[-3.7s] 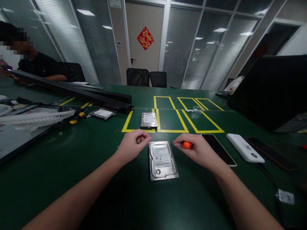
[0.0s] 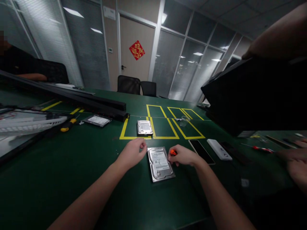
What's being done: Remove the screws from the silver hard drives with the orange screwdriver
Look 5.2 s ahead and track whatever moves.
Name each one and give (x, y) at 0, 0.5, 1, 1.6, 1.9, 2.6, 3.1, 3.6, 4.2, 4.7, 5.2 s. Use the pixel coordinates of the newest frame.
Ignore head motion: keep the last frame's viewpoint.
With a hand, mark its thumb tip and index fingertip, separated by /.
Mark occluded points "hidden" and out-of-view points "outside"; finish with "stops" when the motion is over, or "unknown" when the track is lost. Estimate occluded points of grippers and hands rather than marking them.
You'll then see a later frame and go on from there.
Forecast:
orange screwdriver: (173, 153) (173, 152) (174, 152) (177, 159) (175, 169) (185, 132) (182, 140) (181, 141) (178, 140) stops
left hand: (145, 146)/(145, 149) (151, 151)/(148, 154) (153, 151)/(149, 154) (153, 151)/(149, 154) (152, 150)/(149, 154) (148, 147)/(146, 151) (148, 150)/(151, 151) stops
right hand: (170, 160)/(170, 160) (170, 160)/(171, 160) (170, 161)/(171, 161) (171, 169)/(175, 167) (169, 183)/(172, 173) (190, 123)/(184, 131) (186, 133)/(182, 141) (184, 133)/(180, 141) (177, 134)/(177, 136) stops

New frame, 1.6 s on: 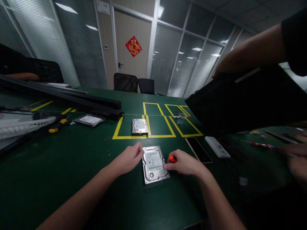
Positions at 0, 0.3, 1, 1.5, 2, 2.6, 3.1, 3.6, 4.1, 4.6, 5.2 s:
orange screwdriver: (172, 159) (170, 169) (179, 131) (176, 140) (174, 140) (171, 139) stops
right hand: (165, 170)/(170, 167) (163, 184)/(167, 174) (183, 121)/(177, 130) (179, 132)/(175, 140) (177, 132)/(173, 141) (170, 133)/(170, 135) (172, 133)/(168, 134) stops

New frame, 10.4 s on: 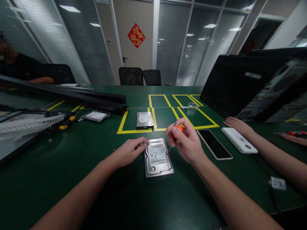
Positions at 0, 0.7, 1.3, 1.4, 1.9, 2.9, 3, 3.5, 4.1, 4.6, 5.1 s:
orange screwdriver: (178, 131) (176, 133) (174, 137) (175, 134) (175, 134) (175, 135) (176, 134) (178, 135) (164, 165) (165, 157) (167, 157)
silver hard drive: (158, 157) (158, 157) (158, 157) (158, 157) (158, 157) (158, 157) (158, 157) (158, 157) (156, 157) (156, 149) (155, 149)
left hand: (146, 145)/(149, 146) (146, 145)/(150, 146) (146, 145)/(150, 146) (146, 145)/(150, 146) (146, 145)/(150, 146) (114, 147)/(113, 146) (114, 147)/(113, 147) (114, 146)/(112, 147) (134, 148)/(134, 148) (144, 161)/(146, 164) (143, 168)/(147, 170)
right hand: (174, 128)/(175, 130) (180, 123)/(172, 130) (175, 127)/(175, 131) (175, 126)/(175, 129) (177, 125)/(174, 128) (178, 126)/(173, 129) (179, 125)/(172, 131) (181, 124)/(181, 131) (162, 181)/(154, 155) (159, 169)/(155, 149) (160, 169)/(156, 149)

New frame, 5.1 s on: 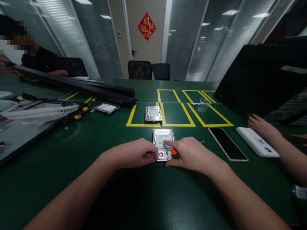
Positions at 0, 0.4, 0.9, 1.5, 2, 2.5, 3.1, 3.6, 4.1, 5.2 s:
orange screwdriver: (176, 153) (175, 151) (175, 152) (175, 152) (175, 151) (175, 152) (179, 145) (176, 132) (168, 139) (164, 140)
left hand: (151, 161)/(155, 163) (152, 161)/(153, 163) (152, 160)/(153, 164) (152, 160)/(154, 164) (152, 159)/(154, 163) (155, 158)/(154, 162) (151, 165)/(159, 154) (155, 165)/(163, 150) (155, 166)/(159, 154) (156, 166)/(159, 154)
right hand: (168, 163)/(165, 143) (167, 163)/(164, 144) (166, 163)/(165, 146) (166, 162)/(165, 146) (166, 162)/(166, 148) (165, 161)/(165, 147) (167, 153)/(171, 148) (184, 117)/(175, 134) (172, 127)/(166, 140) (169, 127)/(158, 136)

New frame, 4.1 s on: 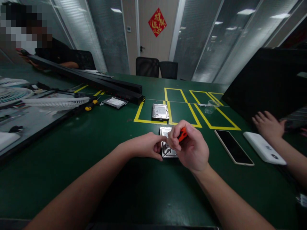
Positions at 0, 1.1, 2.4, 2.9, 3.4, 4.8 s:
orange screwdriver: (181, 135) (177, 136) (177, 135) (175, 137) stops
right hand: (186, 124)/(179, 137) (183, 124)/(171, 132) (183, 124)/(173, 131) (182, 127)/(172, 133) (180, 128)/(174, 133) (175, 133)/(177, 132)

